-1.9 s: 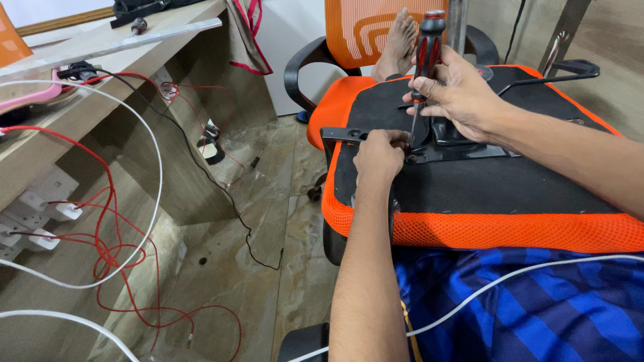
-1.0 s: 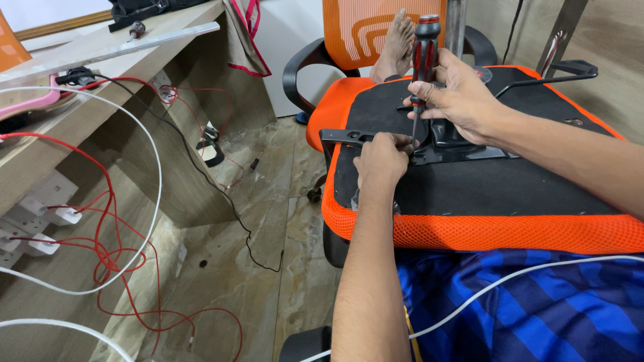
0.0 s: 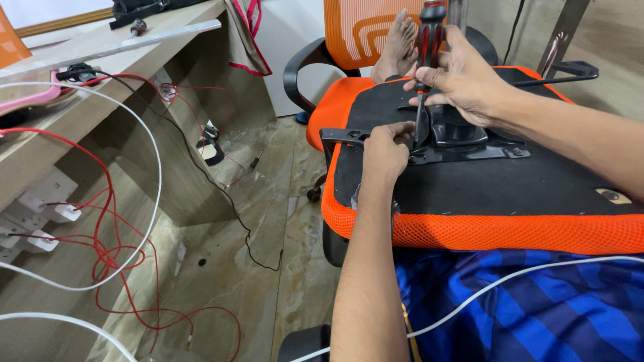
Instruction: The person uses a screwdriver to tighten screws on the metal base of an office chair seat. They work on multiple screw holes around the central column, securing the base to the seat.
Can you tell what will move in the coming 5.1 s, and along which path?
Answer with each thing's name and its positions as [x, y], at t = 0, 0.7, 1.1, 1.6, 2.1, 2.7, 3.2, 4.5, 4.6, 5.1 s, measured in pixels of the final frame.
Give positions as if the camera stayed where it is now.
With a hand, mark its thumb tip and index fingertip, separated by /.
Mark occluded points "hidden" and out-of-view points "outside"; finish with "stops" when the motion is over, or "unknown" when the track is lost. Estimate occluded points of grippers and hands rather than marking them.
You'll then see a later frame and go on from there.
red and black screwdriver: [426, 70] [418, 80] [418, 83] [416, 84] [421, 80] [414, 81] [411, 83] [437, 68] [438, 67] [411, 84]
left hand: [406, 136]/[414, 124] [412, 138]/[416, 130] [412, 140]/[418, 133] [409, 139]/[415, 136] [413, 138]/[419, 133] [409, 139]/[415, 135] [411, 140]/[410, 135] [428, 131]/[427, 123] [427, 131]/[425, 125] [400, 141]/[399, 134]
right hand: [416, 72]/[423, 36] [411, 84]/[416, 52] [412, 89]/[414, 63] [408, 77]/[409, 67] [409, 67]/[412, 62] [417, 66]/[403, 61] [412, 75]/[407, 56] [440, 52]/[438, 30] [437, 57]/[439, 42] [399, 77]/[416, 43]

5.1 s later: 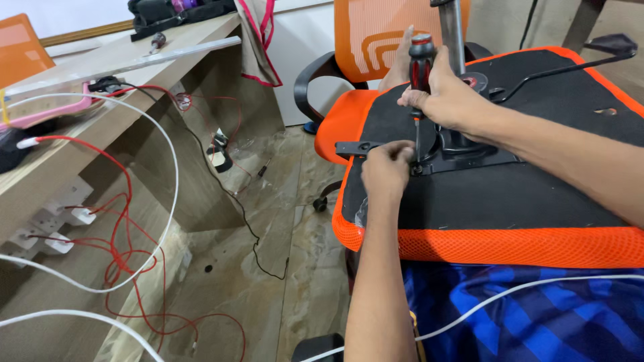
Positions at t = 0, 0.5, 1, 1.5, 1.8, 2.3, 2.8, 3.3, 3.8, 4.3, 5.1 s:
red and black screwdriver: [419, 99] [422, 90] [445, 80] [449, 82] [458, 79] [486, 72] [454, 93] [434, 95] [439, 93] [436, 95] [443, 92]
orange and black chair seat with metal base: [481, 163] [478, 159] [481, 165] [488, 168] [492, 168] [506, 164] [489, 168] stops
left hand: [407, 152]/[406, 145] [370, 184]/[339, 200] [384, 175]/[340, 188] [386, 177]/[341, 189] [401, 163]/[368, 133] [465, 155]/[456, 133] [431, 189]/[422, 146] [416, 167]/[410, 154] [438, 152]/[431, 148] [426, 144]/[438, 141] [437, 146]/[435, 145]
right hand: [407, 92]/[423, 59] [410, 86]/[428, 39] [434, 65]/[443, 37] [437, 70]/[446, 44] [450, 65]/[451, 41] [483, 58]/[484, 35] [456, 81]/[454, 55] [436, 88]/[443, 58] [432, 83]/[428, 76] [435, 85]/[427, 83] [432, 83]/[429, 72]

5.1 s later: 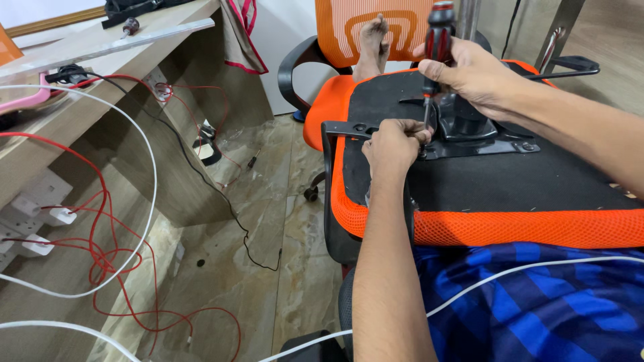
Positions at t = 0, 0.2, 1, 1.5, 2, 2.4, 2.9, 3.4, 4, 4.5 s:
right hand: [422, 67]/[418, 55] [427, 64]/[420, 46] [425, 68]/[419, 60] [422, 69]/[418, 63] [419, 76]/[416, 70] [430, 67]/[421, 52] [428, 72]/[417, 60] [420, 82]/[414, 67] [418, 85]/[417, 61] [445, 37]/[431, 34]

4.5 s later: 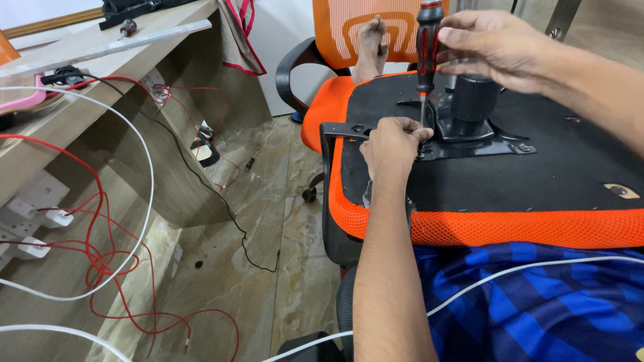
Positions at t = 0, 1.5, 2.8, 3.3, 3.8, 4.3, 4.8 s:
red and black screwdriver: [426, 76] [430, 76] [431, 77] [385, 66] [391, 71] stops
small metal screw with washer: [421, 155] [421, 155] [421, 155] [421, 155] [421, 148] [420, 142] [434, 151]
left hand: [430, 132]/[420, 135] [429, 131]/[422, 133] [427, 124]/[424, 122] [400, 114]/[402, 108] [398, 117]/[402, 116] stops
right hand: [444, 38]/[430, 35] [430, 74]/[429, 33] [429, 82]/[418, 55] [424, 118]/[419, 99] [424, 145]/[429, 144] [425, 138]/[416, 132] [433, 137]/[430, 153]

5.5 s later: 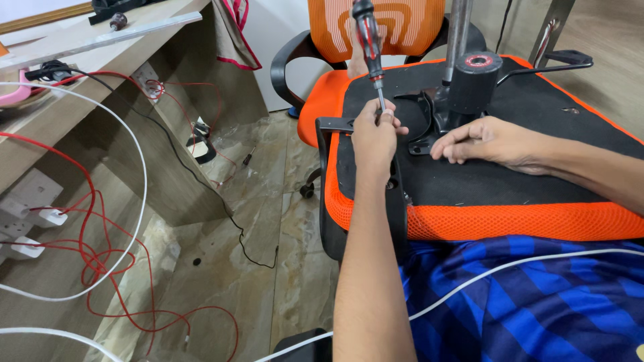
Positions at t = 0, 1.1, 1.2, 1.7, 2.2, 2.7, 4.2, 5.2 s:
red and black screwdriver: [374, 66] [367, 72] [367, 72] [365, 71] [369, 72] [372, 72] [374, 69] [410, 67]
small metal screw with washer: [446, 155] [450, 158] [449, 156] [456, 157] [468, 163] [467, 160] [466, 158] [461, 163]
left hand: [388, 111]/[394, 109] [385, 111]/[392, 109] [386, 111]/[392, 109] [386, 110]/[392, 107] [388, 111]/[394, 108] [389, 113]/[397, 109] [390, 112]/[397, 108] [425, 112]/[430, 106]
right hand: [448, 156]/[437, 159] [457, 163]/[440, 157] [457, 160]/[442, 154] [458, 167]/[451, 159] [477, 167]/[460, 161] [476, 168]/[463, 157] [474, 167]/[460, 152] [469, 156]/[451, 147]

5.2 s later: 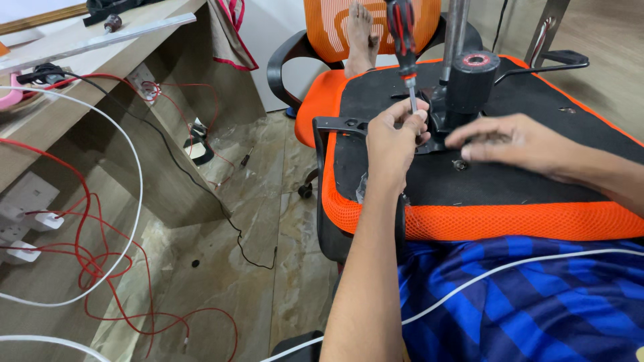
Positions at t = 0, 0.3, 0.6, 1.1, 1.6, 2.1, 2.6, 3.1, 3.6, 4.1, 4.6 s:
red and black screwdriver: [408, 66] [441, 73] [419, 83] [395, 94] [381, 95] [382, 97] [396, 98] [390, 99] [402, 97] [389, 97] [404, 89]
left hand: [424, 112]/[429, 105] [444, 128]/[442, 116] [378, 146]/[389, 139] [379, 163]/[394, 146] [387, 156]/[392, 150] [392, 160]/[389, 154] [384, 155]/[397, 145] [358, 152]/[352, 146] [353, 172]/[352, 179] [354, 172]/[355, 178] [389, 173]/[325, 177]
right hand: [468, 156]/[450, 147] [446, 74]/[429, 71] [425, 86]/[415, 69] [395, 102]/[383, 72] [369, 93]/[369, 62] [369, 88]/[369, 63] [388, 87]/[383, 74] [389, 90]/[375, 48] [385, 56]/[385, 58] [375, 45]/[376, 56] [409, 26]/[393, 39]

